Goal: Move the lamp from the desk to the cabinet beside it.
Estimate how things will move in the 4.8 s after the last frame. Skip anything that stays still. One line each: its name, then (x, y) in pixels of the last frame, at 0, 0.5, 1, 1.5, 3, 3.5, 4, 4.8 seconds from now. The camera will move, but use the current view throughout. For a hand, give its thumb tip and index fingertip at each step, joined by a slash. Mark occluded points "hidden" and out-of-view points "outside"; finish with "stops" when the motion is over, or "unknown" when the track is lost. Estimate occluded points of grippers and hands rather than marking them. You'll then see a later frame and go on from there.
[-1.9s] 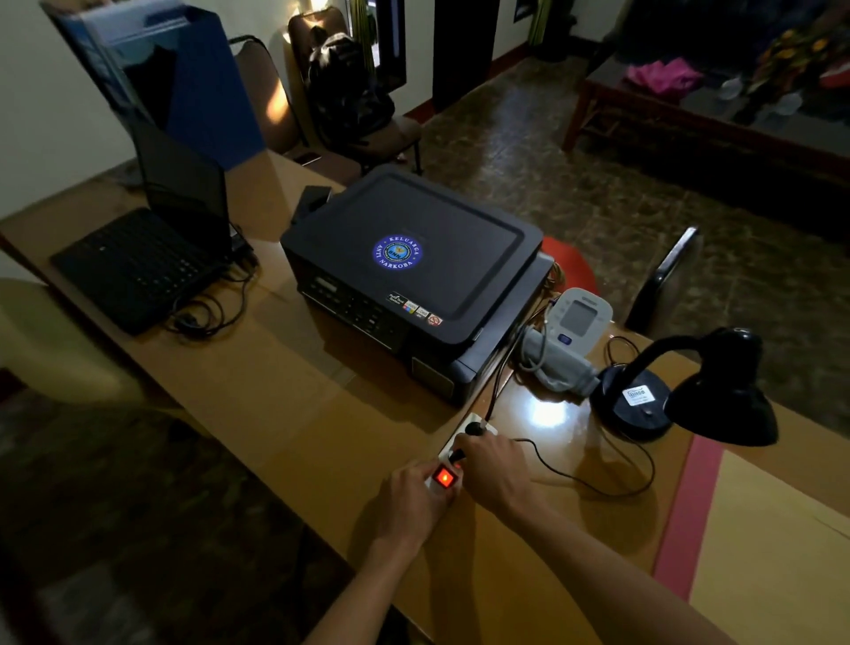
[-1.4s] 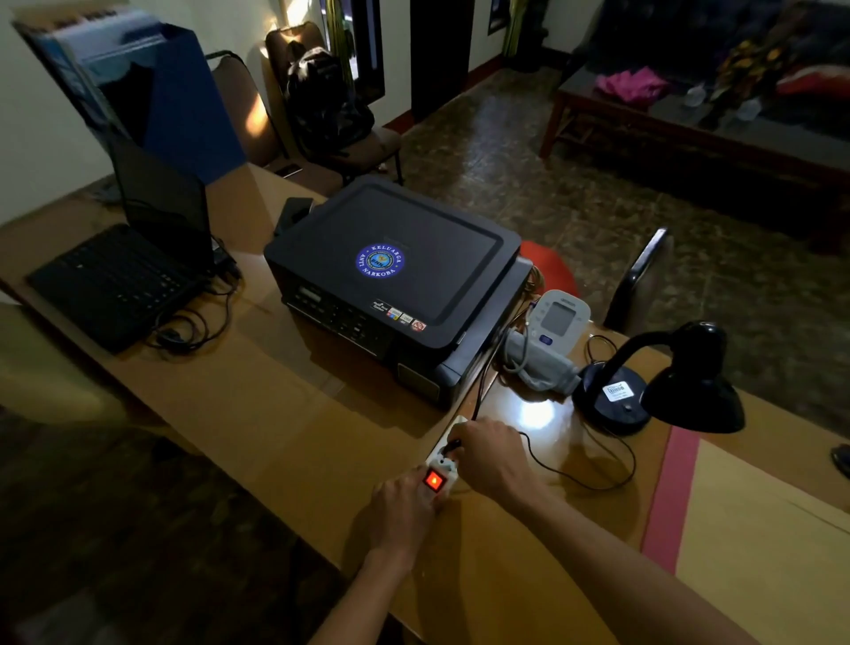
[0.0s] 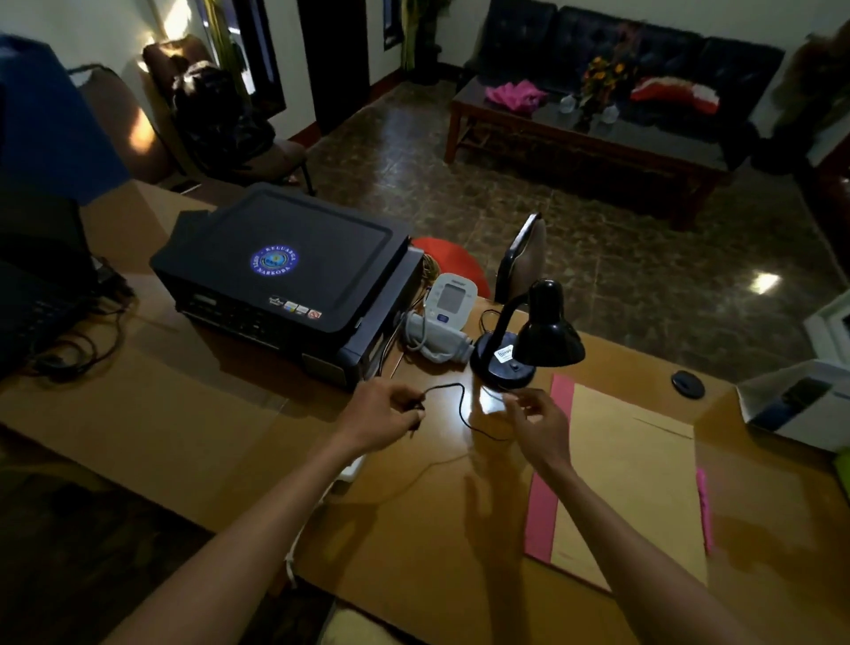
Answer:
black desk lamp: (531, 338) (532, 341) (513, 353) (495, 353) (782, 509) outside hidden hidden
black lamp plug with cord: (413, 404) (388, 395) (399, 409) (417, 426) (519, 496) outside outside outside
left hand: (424, 413)/(425, 396) (399, 398)/(396, 382) (409, 411)/(405, 392) (426, 429)/(422, 410) (527, 513)/(543, 483) outside outside outside
right hand: (505, 395)/(511, 394) (490, 374)/(512, 369) (487, 385)/(527, 364) (492, 412)/(516, 354) (622, 588)/(753, 563) outside unknown

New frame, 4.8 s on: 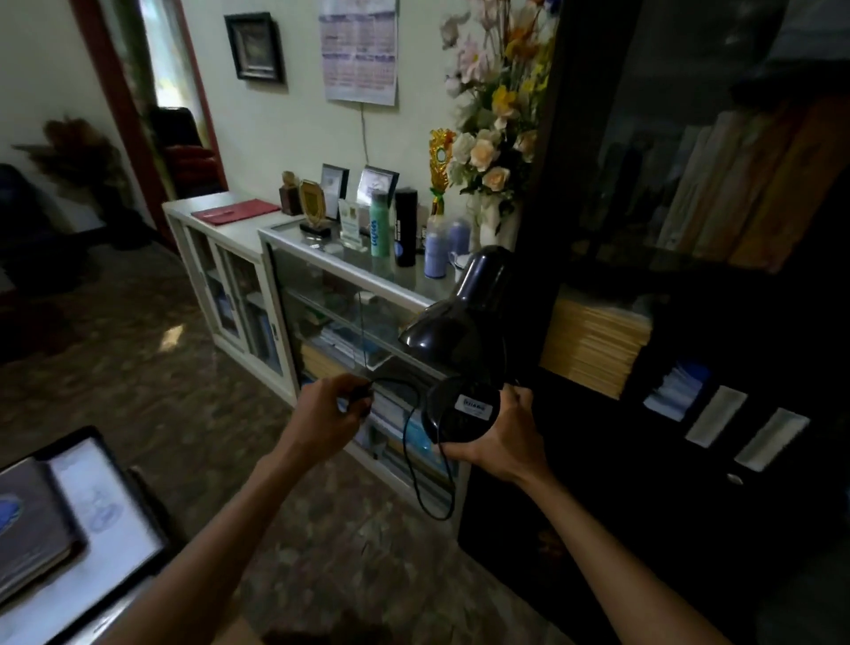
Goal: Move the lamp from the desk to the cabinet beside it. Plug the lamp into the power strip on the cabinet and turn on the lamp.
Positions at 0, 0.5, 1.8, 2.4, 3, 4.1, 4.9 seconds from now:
black desk lamp: (467, 348) (391, 278) (237, 162) (276, 180) (293, 195) stops
black lamp plug with cord: (357, 394) (319, 332) (162, 172) (227, 164) (247, 173) (283, 128) (315, 168)
left hand: (366, 402)/(372, 385) (329, 336)/(328, 326) (171, 177)/(169, 170) (230, 165)/(233, 163) (249, 174)/(252, 172) (283, 126)/(287, 124) (313, 167)/(318, 168)
right hand: (436, 449)/(489, 387) (388, 350)/(408, 313) (224, 198)/(250, 183) (259, 203)/(286, 198) (276, 214)/(304, 211) (281, 127)/(288, 120) (310, 169)/(317, 166)

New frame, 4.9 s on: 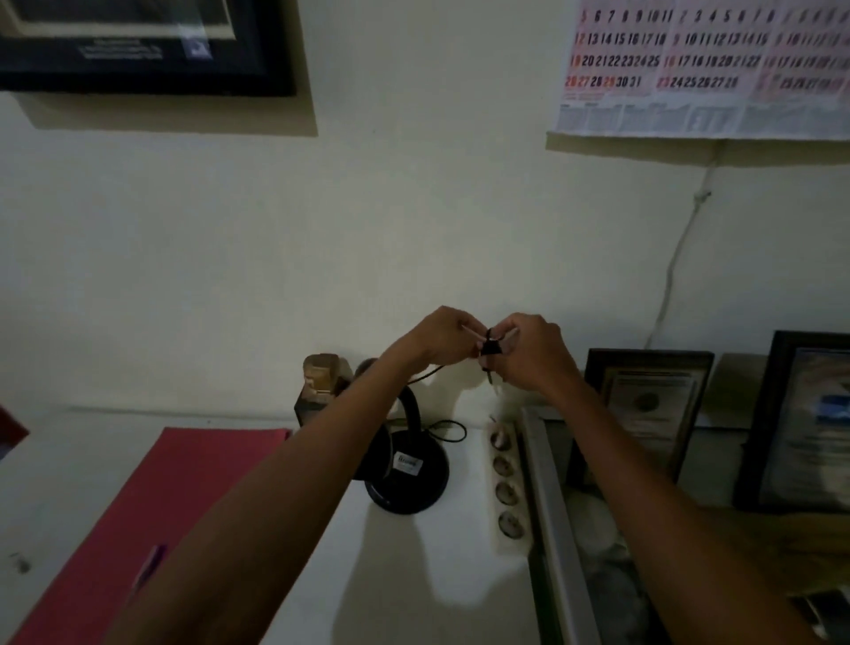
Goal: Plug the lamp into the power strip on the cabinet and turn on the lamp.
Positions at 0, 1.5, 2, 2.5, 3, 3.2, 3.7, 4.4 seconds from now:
black lamp plug with cord: (489, 350) (508, 446) (504, 454) stops
left hand: (476, 346)/(484, 341) (487, 483)/(475, 444) (519, 533)/(482, 469) stops
right hand: (478, 360)/(491, 340) (508, 458)/(507, 431) (500, 464)/(504, 433) (504, 463)/(508, 434) (507, 460)/(509, 424) (505, 459)/(505, 442) (504, 462)/(499, 449) (507, 460)/(498, 456)

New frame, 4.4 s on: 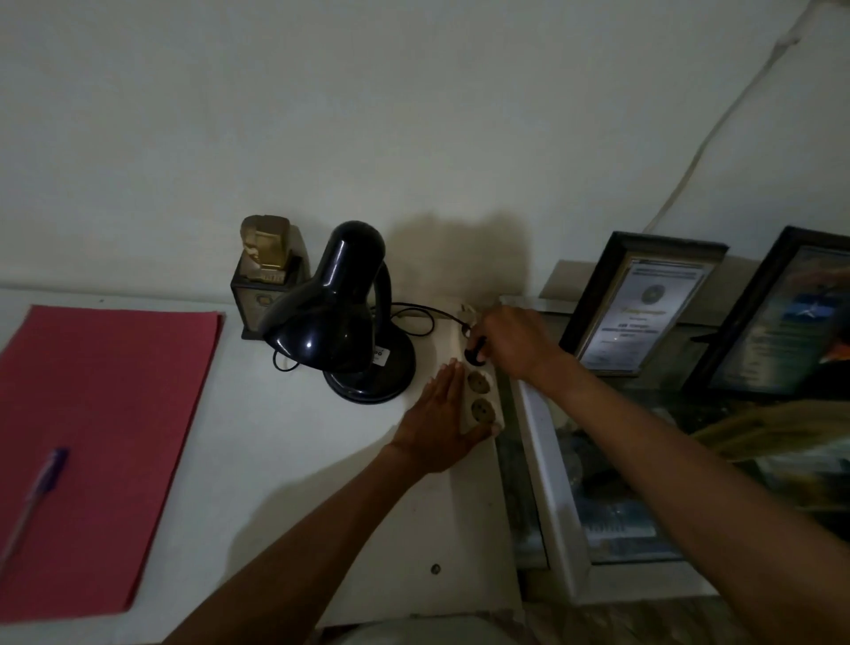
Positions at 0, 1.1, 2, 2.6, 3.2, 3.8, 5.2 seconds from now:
left hand: (498, 424)/(457, 360) (368, 389)/(302, 330) (350, 416)/(299, 367) (325, 448)/(298, 410) (324, 445)/(295, 404) (330, 443)/(298, 403) (331, 452)/(293, 412)
right hand: (483, 350)/(472, 347) (364, 401)/(363, 344) (361, 405)/(371, 367) (381, 401)/(375, 367) (364, 399)/(366, 369) (365, 401)/(368, 362) (379, 410)/(367, 361)

